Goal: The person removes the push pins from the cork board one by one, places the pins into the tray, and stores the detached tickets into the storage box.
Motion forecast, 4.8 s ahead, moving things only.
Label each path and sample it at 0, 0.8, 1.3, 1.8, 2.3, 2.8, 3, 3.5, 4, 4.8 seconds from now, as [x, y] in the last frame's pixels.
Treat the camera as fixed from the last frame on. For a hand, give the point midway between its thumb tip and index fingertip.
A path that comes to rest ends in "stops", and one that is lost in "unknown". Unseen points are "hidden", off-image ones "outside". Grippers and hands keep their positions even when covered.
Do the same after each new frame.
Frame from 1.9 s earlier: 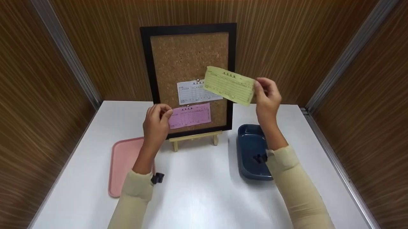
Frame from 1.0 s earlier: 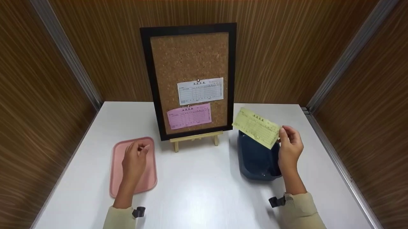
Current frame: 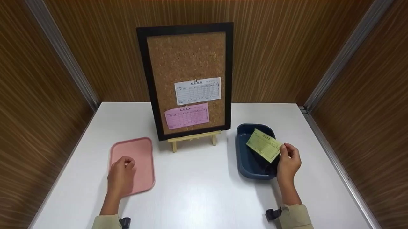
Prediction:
yellow-green paper ticket: [264, 145] [258, 151] [249, 152] stops
left hand: [137, 159] [140, 164] [140, 161] [157, 136] [175, 116] [191, 96] [196, 91] [200, 82] stops
right hand: [287, 143] [281, 147] [281, 143] [263, 120] [249, 104] [236, 90] [232, 86] [226, 80] [222, 79] [223, 78]

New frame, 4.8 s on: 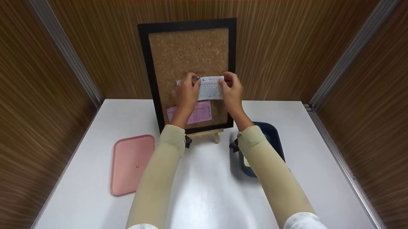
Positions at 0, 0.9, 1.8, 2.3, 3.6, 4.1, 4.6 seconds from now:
white paper ticket: [203, 88] [203, 89] [203, 90] [207, 92] [251, 123] [261, 139] [266, 146]
left hand: [202, 77] [203, 78] [203, 83] [202, 87] [159, 137] [145, 154] [143, 159]
right hand: [225, 75] [224, 76] [225, 77] [229, 80] [280, 121] [287, 139] [288, 144]

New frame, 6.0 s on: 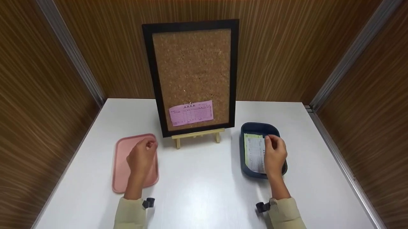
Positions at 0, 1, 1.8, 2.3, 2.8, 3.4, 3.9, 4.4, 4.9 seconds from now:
pink paper ticket: [191, 113] [191, 113] [191, 113] [195, 112] [196, 113] [195, 113] [196, 114] [196, 114] [200, 116]
left hand: [159, 141] [188, 113] [193, 105] [194, 104] [194, 104] [194, 104] [194, 104] [196, 108] [191, 112]
right hand: [271, 135] [233, 114] [217, 108] [216, 107] [215, 105] [214, 102] [214, 103] [215, 103] [224, 105]

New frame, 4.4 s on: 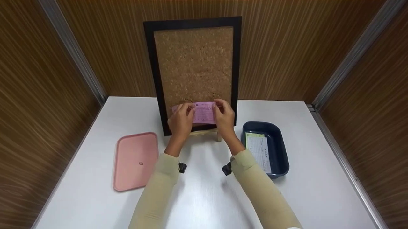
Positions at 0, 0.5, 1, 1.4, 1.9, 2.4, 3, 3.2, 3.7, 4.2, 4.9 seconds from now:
pink paper ticket: [198, 113] [202, 114] [223, 118] [247, 126] [270, 139] [271, 147] [267, 149] [268, 150] [272, 152] [273, 148] [266, 140]
left hand: [197, 106] [193, 111] [181, 122] [167, 133] [149, 146] [145, 156] [145, 160] [146, 160] stops
right hand: [217, 101] [226, 104] [247, 109] [271, 119] [288, 131] [290, 139] [287, 145] [288, 147] [296, 152] [294, 146] [287, 140]

